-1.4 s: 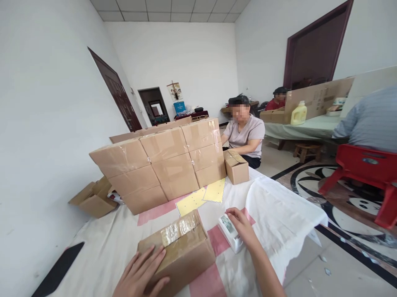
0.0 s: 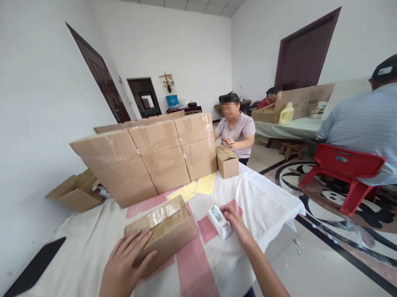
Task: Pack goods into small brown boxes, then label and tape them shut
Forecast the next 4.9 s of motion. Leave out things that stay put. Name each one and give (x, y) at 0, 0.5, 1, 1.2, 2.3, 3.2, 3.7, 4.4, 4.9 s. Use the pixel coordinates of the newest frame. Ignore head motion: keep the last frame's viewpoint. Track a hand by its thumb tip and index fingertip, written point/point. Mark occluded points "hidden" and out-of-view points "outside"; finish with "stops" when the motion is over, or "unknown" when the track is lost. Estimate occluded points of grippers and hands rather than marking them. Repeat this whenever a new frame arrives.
small brown box with glossy tape: (161, 233) (152, 228) stops
left hand: (153, 250)/(151, 233) (199, 244)/(207, 235) (213, 230)/(218, 207) (212, 228)/(217, 206) (213, 228)/(218, 207) (220, 230)/(218, 207) (221, 230)/(215, 206) (220, 232)/(215, 206) (221, 231)/(212, 202)
right hand: (224, 215)/(221, 211) (225, 210)/(226, 220) (222, 206)/(223, 219) (220, 207)/(221, 219) (218, 204)/(217, 220) (211, 212)/(216, 223) (217, 221)/(220, 233) (221, 239)/(224, 253) (226, 234)/(226, 245)

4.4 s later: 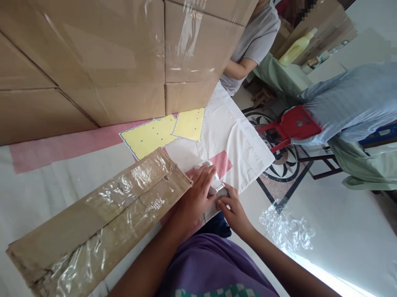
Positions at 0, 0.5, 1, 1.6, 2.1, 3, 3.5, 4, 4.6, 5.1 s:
small brown box with glossy tape: (104, 223) (104, 223) (104, 223) (104, 223) (104, 223) (121, 211) (122, 210) (123, 210) (124, 208) (124, 207)
white tape dispenser: (214, 182) (213, 177) (217, 158) stops
left hand: (213, 190)/(216, 168) (214, 190)/(213, 162) (222, 171)/(220, 146) (226, 232)/(227, 222) (176, 275)/(179, 272) (80, 245)/(87, 242) (67, 241)/(59, 242) (79, 250)/(82, 248) (79, 239)/(32, 227) (79, 226)/(50, 215)
right hand: (217, 199)/(216, 209) (225, 197)/(220, 204) (235, 227)/(228, 237) (223, 232)/(215, 240) (179, 263)/(164, 279) (152, 203)/(134, 188) (154, 203)/(136, 190) (154, 202)/(137, 192) stops

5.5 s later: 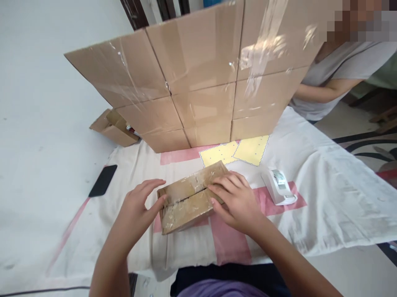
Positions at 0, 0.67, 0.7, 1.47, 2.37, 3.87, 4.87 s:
left hand: (166, 195)/(165, 184) (163, 198)/(168, 197) (161, 198)/(165, 199) (168, 202)/(179, 189) (164, 203)/(166, 200) (156, 184)/(157, 177) (159, 194)/(160, 197)
right hand: (212, 197)/(207, 189) (213, 202)/(208, 194) (213, 202)/(207, 194) (217, 178)/(203, 166) (218, 181)/(207, 179) (215, 178)/(207, 180) (208, 187)/(204, 184)

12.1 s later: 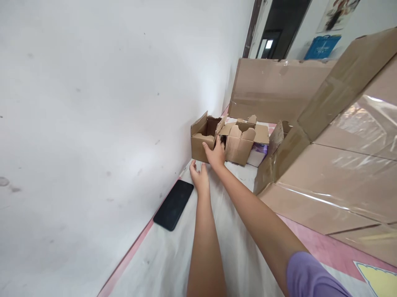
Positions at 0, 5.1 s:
left hand: (203, 164)/(196, 160) outside

